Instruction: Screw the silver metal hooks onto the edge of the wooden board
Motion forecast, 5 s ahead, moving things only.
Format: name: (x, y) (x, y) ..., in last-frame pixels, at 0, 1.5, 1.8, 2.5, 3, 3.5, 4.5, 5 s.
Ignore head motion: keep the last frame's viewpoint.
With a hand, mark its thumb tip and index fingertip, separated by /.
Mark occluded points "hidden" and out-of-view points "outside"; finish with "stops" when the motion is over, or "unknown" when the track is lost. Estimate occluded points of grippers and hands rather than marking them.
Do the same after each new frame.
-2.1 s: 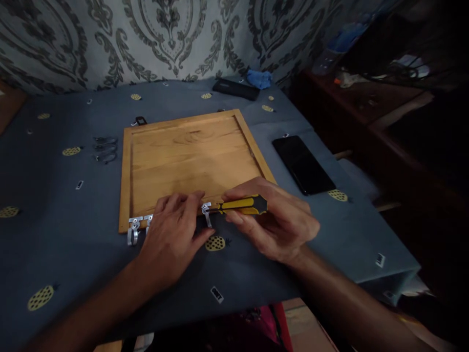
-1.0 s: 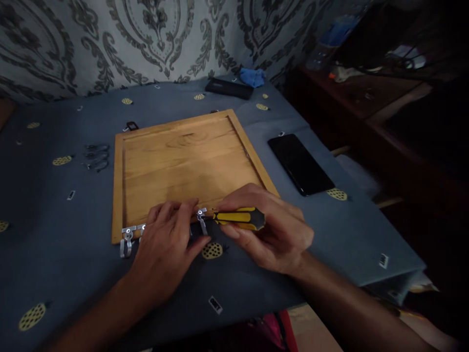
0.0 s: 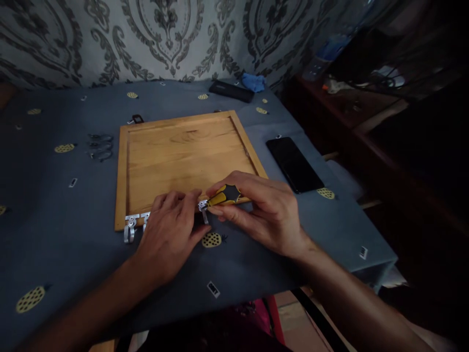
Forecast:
yellow and black screwdriver: (220, 198) (241, 194) (235, 195) (222, 198) (282, 158) (222, 166) (212, 175) (212, 175)
left hand: (204, 218)/(204, 195) (204, 219)/(203, 196) (202, 220)/(203, 195) (205, 220)/(203, 197) (205, 220)/(204, 196) (203, 216)/(195, 196) (83, 154)/(76, 148) (99, 160)/(93, 152)
right hand: (206, 212)/(209, 199) (228, 196)/(233, 197) (223, 200)/(228, 201) (209, 210)/(205, 197) (271, 158)/(265, 156) (231, 161)/(234, 143) (224, 171)/(220, 168) (221, 173)/(219, 172)

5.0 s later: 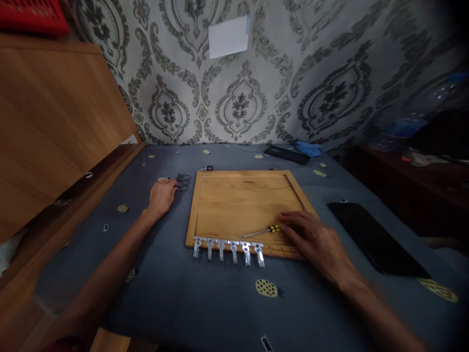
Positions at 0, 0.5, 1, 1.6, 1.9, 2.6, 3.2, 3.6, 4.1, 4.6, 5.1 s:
silver metal hook: (181, 189) (179, 189) (177, 189) (215, 205) (264, 231) (301, 264) (299, 267) (299, 265) (285, 256) (280, 256) (276, 255)
left hand: (180, 190)/(178, 184) (176, 192)/(174, 186) (174, 191)/(171, 185) (209, 208)/(205, 206) (255, 229)/(250, 226) (255, 270)/(261, 232) (249, 267)/(262, 228) (249, 266)/(259, 231) (267, 275)/(281, 236) (268, 272)/(282, 242) (272, 274)/(278, 240)
right hand: (280, 223)/(276, 222) (281, 223)/(276, 222) (282, 224)/(276, 224) (281, 220)/(275, 206) (285, 237)/(276, 228) (306, 276)/(309, 286) (303, 280)/(305, 292) (303, 278)/(303, 289) (286, 264)/(287, 274) (278, 266)/(280, 275) (276, 265)/(279, 276)

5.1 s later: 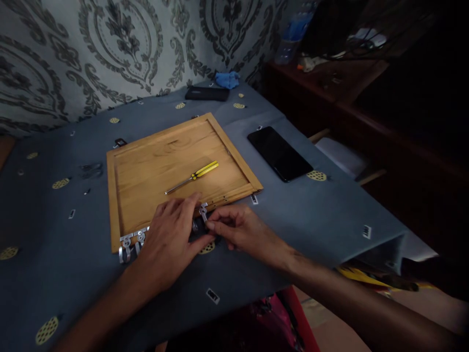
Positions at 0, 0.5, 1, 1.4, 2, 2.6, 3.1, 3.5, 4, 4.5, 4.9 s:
left hand: (206, 230)/(202, 198) (203, 223)/(202, 197) (203, 223)/(200, 191) (202, 222)/(198, 192) (204, 224)/(197, 189) (205, 226)/(198, 190) stops
right hand: (205, 223)/(208, 232) (205, 223)/(210, 232) (219, 210)/(209, 206) (221, 212)/(206, 209) (221, 216)/(206, 214) (219, 217)/(205, 215) (220, 217)/(202, 214) (218, 215)/(205, 212) (226, 208)/(213, 210) (224, 211)/(210, 209) (223, 213)/(208, 212)

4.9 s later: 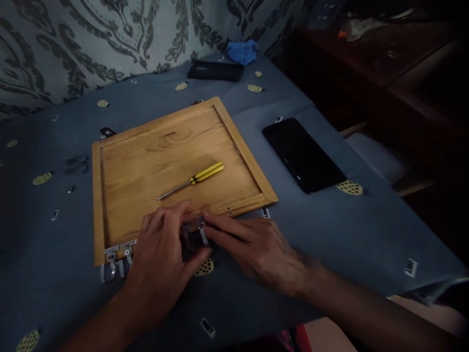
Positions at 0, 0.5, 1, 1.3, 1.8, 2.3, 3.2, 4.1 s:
small metal screw: hidden hidden hidden (37, 201) (69, 193) (72, 192) (60, 207) (139, 218)
left hand: (199, 240)/(192, 205) (199, 239)/(192, 205) (170, 248)/(166, 221) (16, 217)/(30, 206) (73, 194)/(71, 187) (75, 195)/(72, 189) (52, 211)/(56, 211) (130, 222)/(135, 218)

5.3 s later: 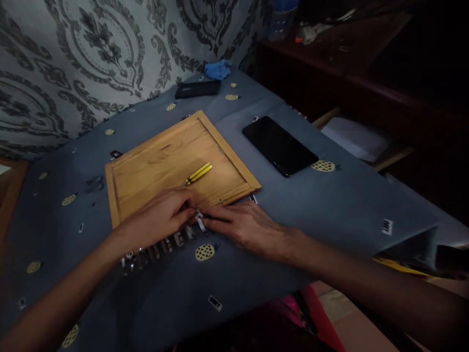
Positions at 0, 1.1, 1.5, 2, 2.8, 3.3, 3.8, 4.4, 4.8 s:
yellow and black screwdriver: (188, 182) (188, 182) (188, 182) (188, 182) (189, 182) (191, 175) (207, 176) (197, 191) (190, 198)
left hand: (194, 208)/(192, 215) (199, 228)/(191, 203) (202, 233)/(188, 199) (202, 230)/(187, 197) (201, 230)/(188, 206) (203, 232)/(188, 203) (206, 233)/(187, 203) (205, 232)/(189, 206) (205, 233)/(189, 208)
right hand: (216, 226)/(201, 222) (216, 223)/(196, 222) (217, 223)/(198, 222) (217, 223)/(201, 225) (203, 172)/(188, 165) (202, 176)/(199, 172) (212, 156)/(212, 164) (198, 188)/(198, 190) (179, 207)/(183, 198)

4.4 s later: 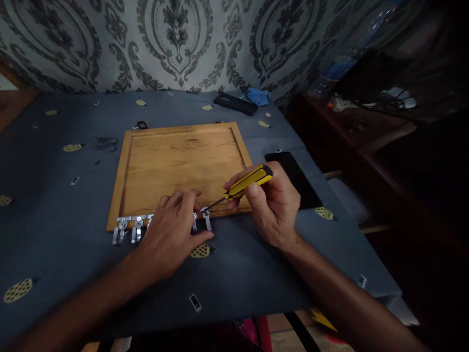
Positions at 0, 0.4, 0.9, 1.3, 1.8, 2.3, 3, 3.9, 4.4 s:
yellow and black screwdriver: (239, 187) (228, 192) (224, 190) (228, 191) (209, 186) (229, 181) (224, 186) (231, 187) (222, 187)
right hand: (247, 184)/(240, 187) (220, 195)/(223, 188) (210, 195)/(208, 178) (215, 193)/(226, 195) (196, 201)/(205, 187) (224, 178)/(225, 170) (216, 188)/(217, 181) (217, 186)/(233, 187) (213, 197)/(211, 179)

